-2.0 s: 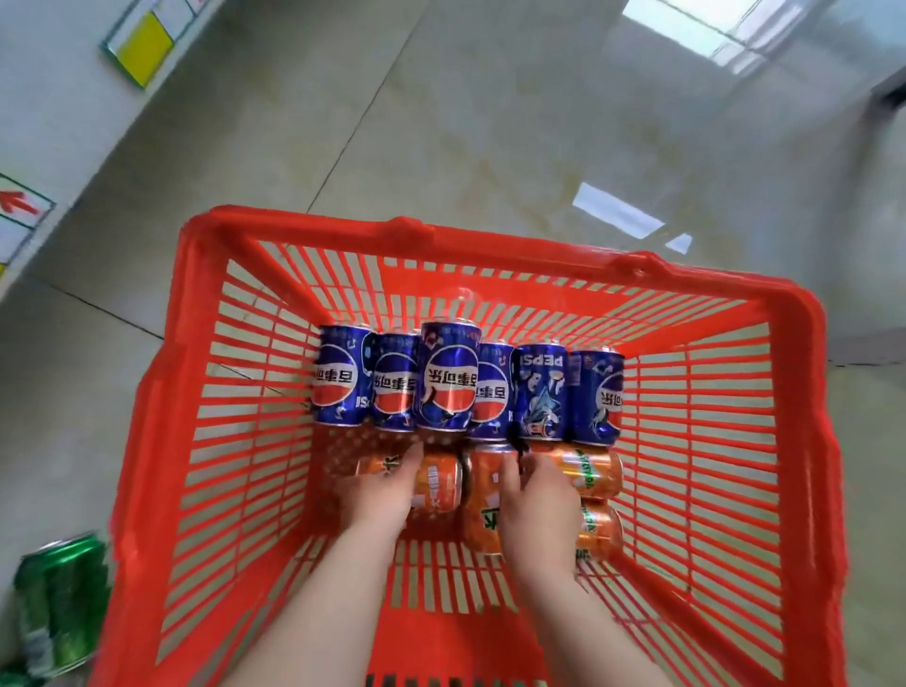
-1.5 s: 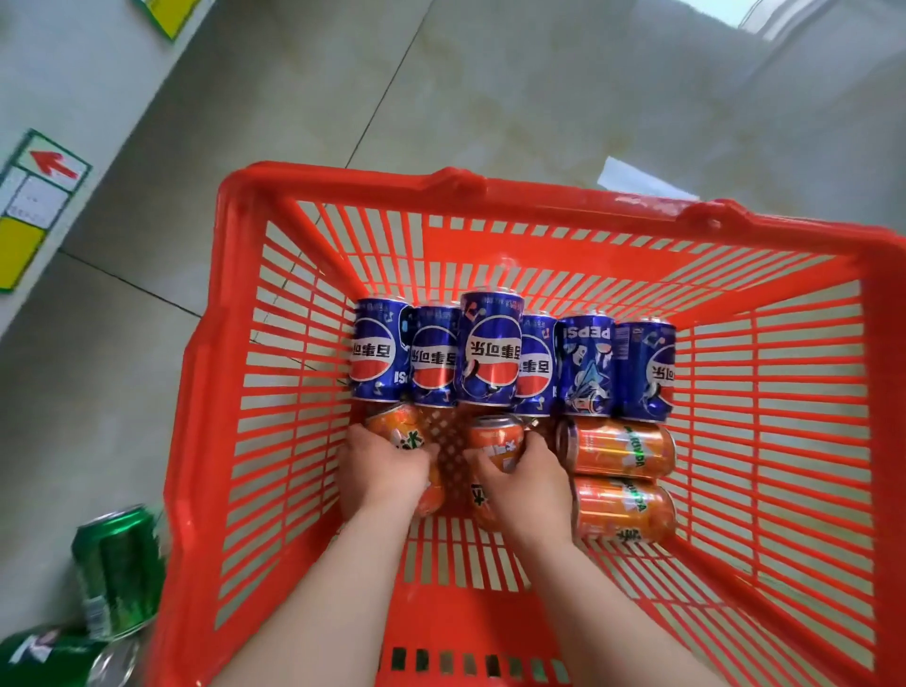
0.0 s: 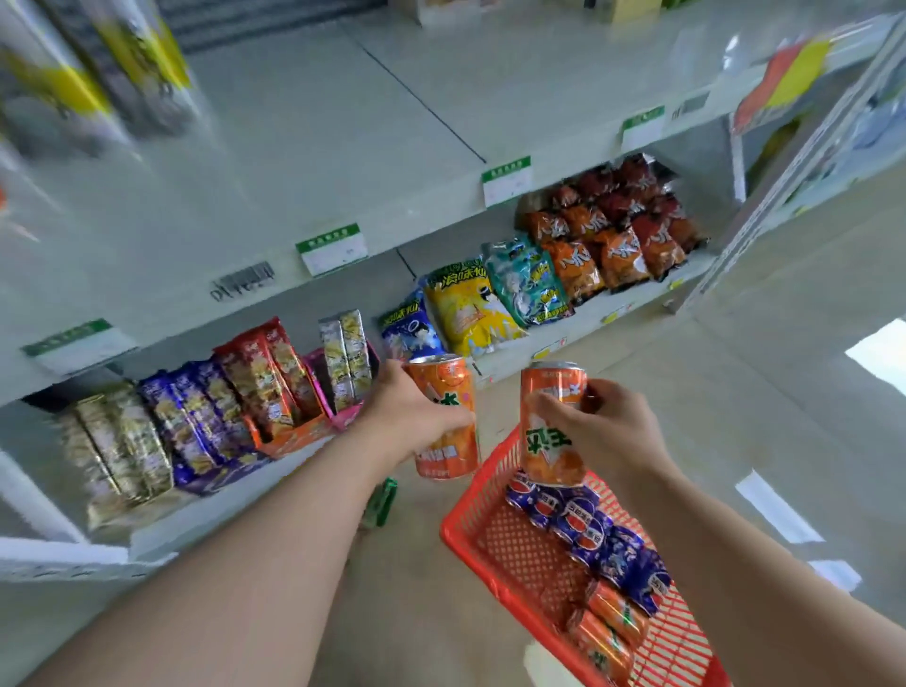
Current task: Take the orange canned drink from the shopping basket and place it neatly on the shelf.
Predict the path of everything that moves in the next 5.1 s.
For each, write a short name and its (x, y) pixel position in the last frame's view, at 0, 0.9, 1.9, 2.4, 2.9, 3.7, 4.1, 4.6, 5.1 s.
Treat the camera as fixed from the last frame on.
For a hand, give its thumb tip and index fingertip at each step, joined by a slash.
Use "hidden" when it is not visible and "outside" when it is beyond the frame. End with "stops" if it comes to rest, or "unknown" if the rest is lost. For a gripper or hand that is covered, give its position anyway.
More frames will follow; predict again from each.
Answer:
orange Mirinda can: (443, 416) outside outside outside outside outside stops
orange Mirinda can: (553, 424) outside outside outside outside outside outside outside outside
left hand: (473, 410)/(419, 374) outside outside outside outside outside outside stops
right hand: (531, 395)/(551, 400) outside outside outside outside outside outside outside/(22, 180) outside/(4, 225)

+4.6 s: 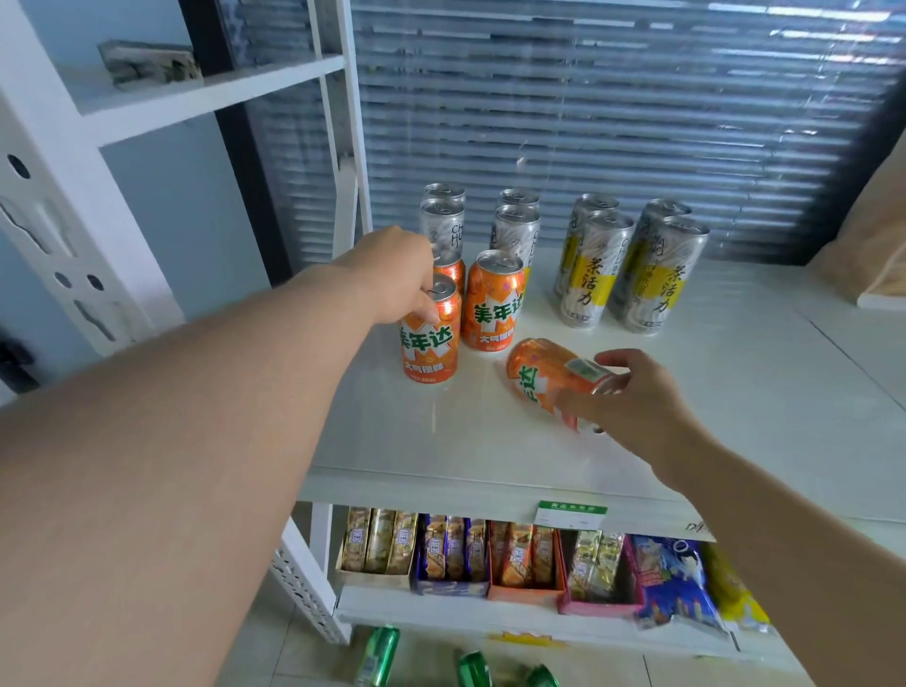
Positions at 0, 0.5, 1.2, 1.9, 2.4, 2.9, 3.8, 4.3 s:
orange Mirinda can: (561, 382) (544, 375) (556, 390) (509, 362) (492, 338) (491, 335) (520, 345) hidden
left hand: (444, 315)/(421, 302) (444, 313)/(421, 303) (443, 314)/(418, 305) (443, 314)/(421, 301) (446, 315)/(425, 295) (447, 316)/(426, 296) (532, 318)/(509, 300) (855, 647)/(826, 628)
right hand: (549, 399)/(588, 366) (522, 392)/(562, 393) (524, 428)/(545, 384) (483, 391)/(529, 349) (464, 369)/(512, 337) (460, 365)/(510, 336) (592, 372)/(586, 381) outside

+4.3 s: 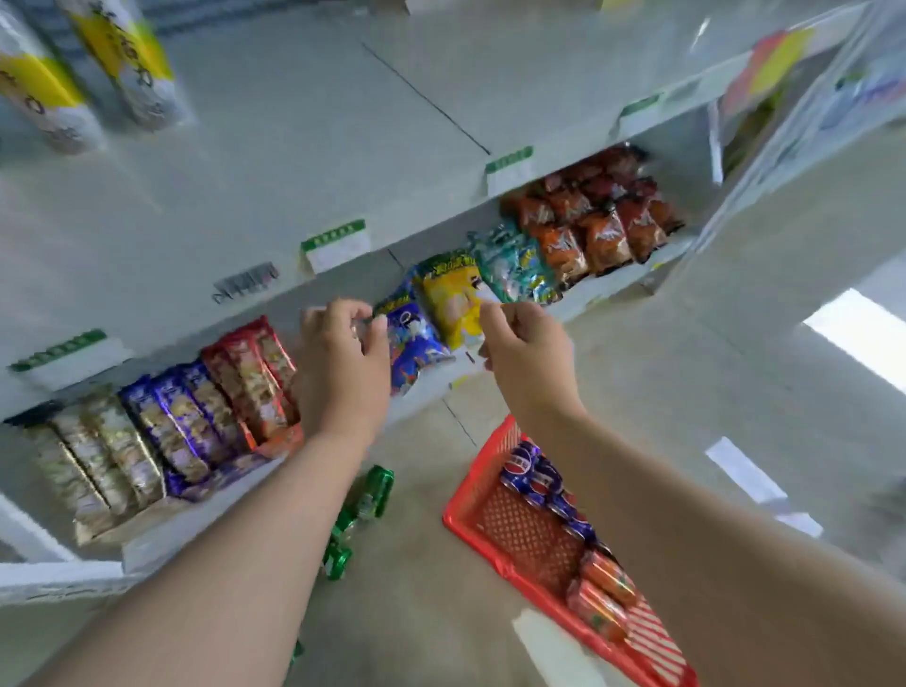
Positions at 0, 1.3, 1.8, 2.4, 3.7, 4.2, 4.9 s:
orange Mirinda can: (610, 577) (622, 575) (619, 579) (571, 536) (577, 446) (480, 412) hidden
orange Mirinda can: (597, 609) (596, 614) (594, 620) (585, 612) (659, 494) (589, 387) outside
left hand: (376, 314)/(367, 313) (624, 566)/(589, 558) (629, 567)/(575, 548) (580, 550)/(544, 523) (575, 473)/(560, 418) (488, 428)/(467, 359) outside
right hand: (487, 302)/(496, 345) (623, 592)/(628, 600) (631, 612)/(637, 607) (608, 588)/(621, 619) (645, 476)/(651, 479) (554, 382)/(580, 358) outside/(69, 125)

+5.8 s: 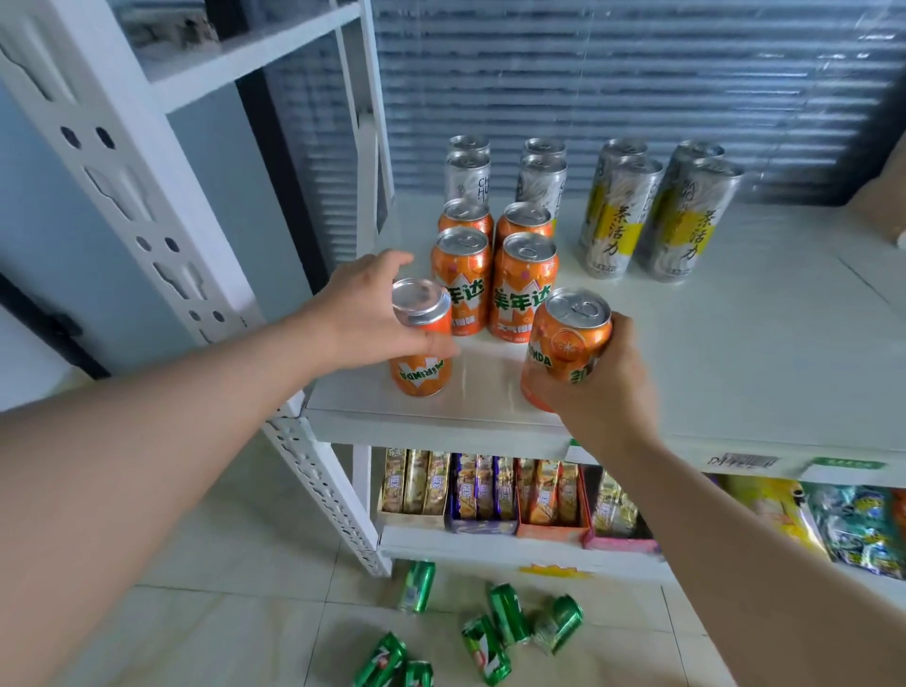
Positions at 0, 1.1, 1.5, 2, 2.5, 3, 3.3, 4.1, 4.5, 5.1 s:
orange Mirinda can: (420, 337) (426, 351) (421, 342) (427, 344) (439, 343) (441, 340) (440, 338) (451, 323) stops
orange Mirinda can: (565, 350) (564, 349) (565, 346) (565, 347) (566, 344) (563, 350) (557, 354) (552, 350) (545, 348) (530, 333)
left hand: (465, 346)/(417, 257) (425, 400)/(419, 364) (441, 394)/(428, 332) (453, 321)/(438, 286) (445, 329)/(459, 312) (452, 322)/(469, 289) (465, 319)/(456, 287) (454, 308)/(460, 282) (459, 306)/(461, 279) (462, 305)/(463, 286)
right hand: (526, 365)/(581, 315) (523, 364)/(583, 317) (524, 366)/(583, 316) (522, 367)/(583, 317) (524, 366)/(582, 318) (526, 375)/(569, 317) (527, 382)/(555, 323) (531, 385)/(561, 328) (526, 385)/(553, 323) (512, 369)/(552, 325)

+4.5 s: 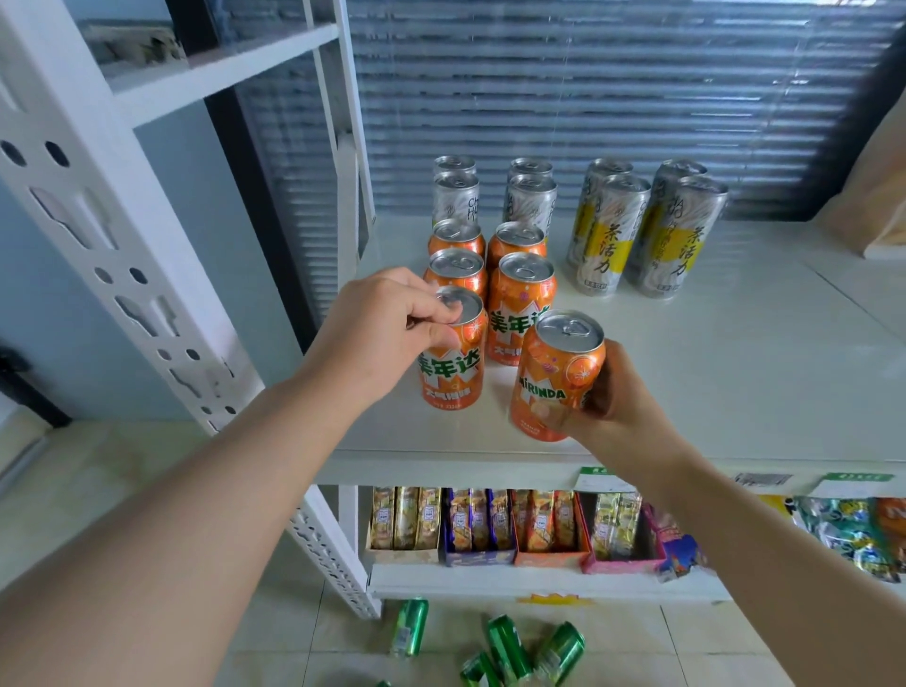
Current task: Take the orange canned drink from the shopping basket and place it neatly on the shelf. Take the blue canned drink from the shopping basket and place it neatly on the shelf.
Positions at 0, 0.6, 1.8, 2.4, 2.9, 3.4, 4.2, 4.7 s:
orange Mirinda can: (556, 375) (538, 357) (537, 358) (524, 352) (525, 351) (514, 350) stops
left hand: (461, 332)/(461, 304) (464, 331)/(464, 311) (460, 334)/(463, 306) (462, 335)/(464, 307) (459, 339)/(460, 304) (495, 325)/(479, 292) outside outside
right hand: (533, 413)/(557, 346) (516, 396)/(556, 348) (497, 411)/(550, 350) (493, 397)/(544, 344) (487, 392)/(547, 338) (605, 368)/(614, 353) outside outside

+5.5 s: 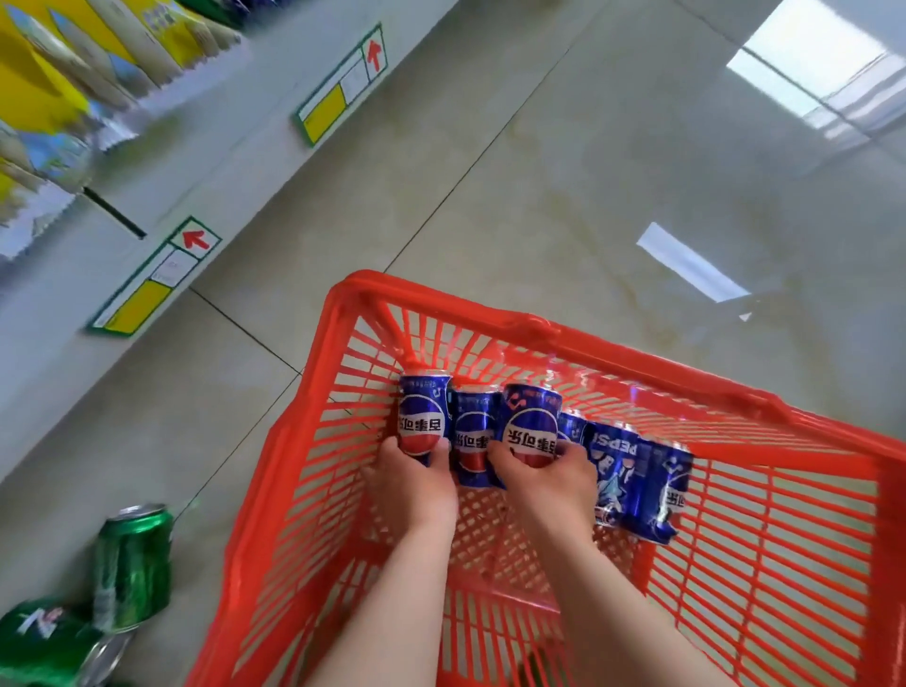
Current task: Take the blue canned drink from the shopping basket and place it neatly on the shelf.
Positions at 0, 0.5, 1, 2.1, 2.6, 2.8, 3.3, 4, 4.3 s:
blue Pepsi can: (423, 415) (427, 407) (342, 498) hidden hidden hidden hidden hidden hidden
blue Pepsi can: (528, 429) (527, 435) (671, 574) hidden hidden hidden hidden hidden hidden
left hand: (438, 437)/(403, 443) (451, 421)/(416, 448) (369, 531)/(333, 570) unknown
right hand: (486, 437)/(520, 450) (493, 443)/(514, 452) (572, 535)/(609, 535) unknown

